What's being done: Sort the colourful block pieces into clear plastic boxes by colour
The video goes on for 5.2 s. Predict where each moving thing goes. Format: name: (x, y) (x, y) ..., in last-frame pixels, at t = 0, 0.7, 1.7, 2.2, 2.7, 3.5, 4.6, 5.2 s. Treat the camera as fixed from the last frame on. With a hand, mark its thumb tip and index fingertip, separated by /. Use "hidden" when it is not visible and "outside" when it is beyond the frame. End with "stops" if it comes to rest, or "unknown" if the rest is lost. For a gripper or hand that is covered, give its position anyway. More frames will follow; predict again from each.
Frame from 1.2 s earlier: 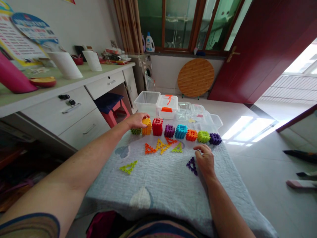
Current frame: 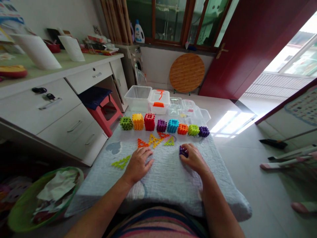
dark purple triangle piece: (183, 151) (182, 147) (204, 129) (204, 129) hidden hidden hidden hidden
lime green triangle piece: (121, 163) (121, 163) (121, 163) (121, 163) (121, 163) (124, 160) (169, 153) (171, 151)
left hand: (152, 159)/(153, 154) (152, 159)/(153, 155) (151, 158)/(153, 154) (151, 158)/(153, 155) (149, 156)/(150, 158) (122, 165)/(126, 160) (171, 159)/(168, 148) (167, 154)/(169, 147)
right hand: (183, 155)/(180, 150) (187, 153)/(189, 155) (206, 132)/(208, 135) (175, 148)/(171, 141) (174, 150)/(171, 144) (177, 147)/(175, 140) stops

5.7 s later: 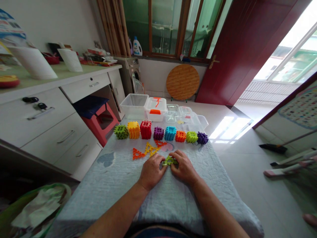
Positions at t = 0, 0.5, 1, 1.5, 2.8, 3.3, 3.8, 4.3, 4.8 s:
lime green triangle piece: (170, 159) (169, 160) (180, 149) (192, 132) (191, 134) hidden hidden hidden hidden
lime green triangle piece: (167, 163) (168, 162) (180, 150) (192, 134) (191, 135) hidden hidden hidden hidden
orange triangle piece: (138, 154) (138, 154) (138, 154) (138, 154) hidden (138, 155) (148, 158) (162, 162) (161, 160)
orange triangle piece: (160, 143) (160, 143) (160, 143) (160, 143) (159, 143) (167, 150) (170, 153) stops
left hand: (166, 165)/(166, 163) (165, 165)/(165, 164) (164, 163)/(164, 160) (162, 163)/(164, 162) (150, 155)/(148, 146) (136, 159)/(141, 150) (150, 163)/(153, 160) (161, 166)/(162, 154) (157, 161)/(164, 153)
right hand: (173, 164)/(168, 157) (177, 164)/(176, 164) (186, 154)/(187, 155) (196, 136)/(196, 138) (165, 157)/(160, 146) (170, 155)/(168, 154) (177, 153)/(174, 148) (174, 158)/(172, 151) (175, 156)/(170, 149)

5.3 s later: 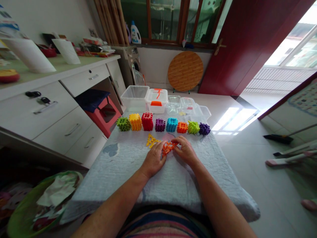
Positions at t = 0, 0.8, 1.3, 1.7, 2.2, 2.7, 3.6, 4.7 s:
orange triangle piece: (166, 149) (166, 150) (167, 150) (179, 135) (184, 124) (182, 124) hidden hidden
orange triangle piece: (170, 146) (168, 148) (168, 148) (179, 133) (184, 122) (182, 123) hidden hidden
yellow triangle piece: (151, 140) (151, 140) (151, 140) (151, 140) (151, 140) (151, 140) (152, 139) (158, 148)
yellow triangle piece: (156, 142) (156, 142) (156, 142) (156, 142) (156, 142) (156, 142) (157, 145) (171, 151)
left hand: (165, 154)/(168, 142) (164, 153)/(162, 155) (163, 152)/(162, 152) (159, 149)/(161, 145) (153, 146)/(155, 142) (145, 142)/(145, 136) (148, 147)/(151, 144) (152, 148)/(154, 142)
right hand: (176, 147)/(171, 143) (175, 150)/(171, 149) (174, 151)/(173, 152) (183, 139)/(183, 138) (187, 128)/(187, 128) (177, 134)/(176, 134) (162, 148)/(162, 147) (172, 144)/(177, 147)

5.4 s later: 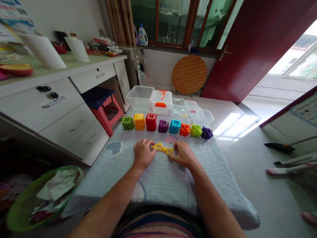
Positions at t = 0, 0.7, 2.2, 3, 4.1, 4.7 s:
yellow triangle piece: (158, 147) (163, 150) (161, 147) (140, 114) (141, 115) hidden
yellow triangle piece: (168, 151) (168, 145) (162, 146) (141, 112) (141, 114) hidden
left hand: (154, 148)/(154, 145) (162, 151)/(161, 147) (155, 150)/(155, 150) (135, 116)/(133, 116) (166, 146)/(166, 142) (168, 150)/(169, 148)
right hand: (170, 154)/(173, 149) (171, 150)/(169, 141) (174, 146)/(172, 146) (176, 147)/(174, 146) (178, 148)/(175, 146) (180, 146)/(177, 145)

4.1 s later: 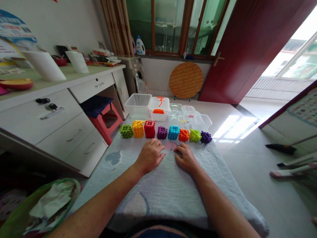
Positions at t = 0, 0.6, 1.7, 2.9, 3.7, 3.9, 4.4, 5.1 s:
stack of dark purple pieces: (206, 138) (206, 138) (206, 138) (206, 138) (205, 136) (204, 137) (204, 138) (180, 144)
small clear plastic box: (205, 122) (205, 122) (206, 119) (178, 148) stops
left hand: (165, 153)/(164, 150) (167, 158)/(168, 155) (166, 157)/(168, 156) (173, 163)/(170, 141) (158, 142)/(158, 139) (160, 146)/(159, 146) (160, 148)/(160, 147) (160, 149)/(160, 148)
right hand: (177, 155)/(174, 153) (179, 153)/(176, 152) (203, 121)/(200, 123) (186, 156)/(182, 157) (204, 143)/(205, 127) (204, 144)/(201, 133) (204, 144)/(202, 137) (182, 153)/(177, 143)

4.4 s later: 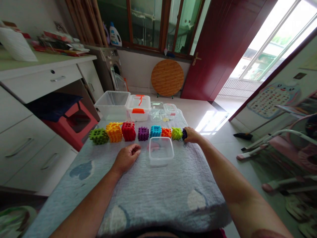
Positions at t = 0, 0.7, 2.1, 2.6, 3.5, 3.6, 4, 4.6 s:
stack of dark purple pieces: (185, 135) (161, 144) (155, 150) (155, 150) (162, 152) (166, 153) (185, 137) (189, 119)
small clear plastic box: (161, 150) (161, 150) (161, 150) (161, 150) (164, 149) (167, 150) (187, 135) (191, 115)
left hand: (141, 151)/(141, 150) (141, 152)/(141, 150) (142, 154)/(142, 151) (142, 154)/(142, 151) (142, 154)/(142, 152) (142, 154)/(142, 152) (142, 154)/(142, 152) (150, 152)/(151, 150)
right hand: (186, 140)/(183, 134) (163, 154)/(157, 144) (156, 158)/(156, 153) (157, 155)/(154, 152) (174, 159)/(171, 161) (178, 159)/(176, 161) (198, 146)/(195, 147) (199, 122)/(195, 123)

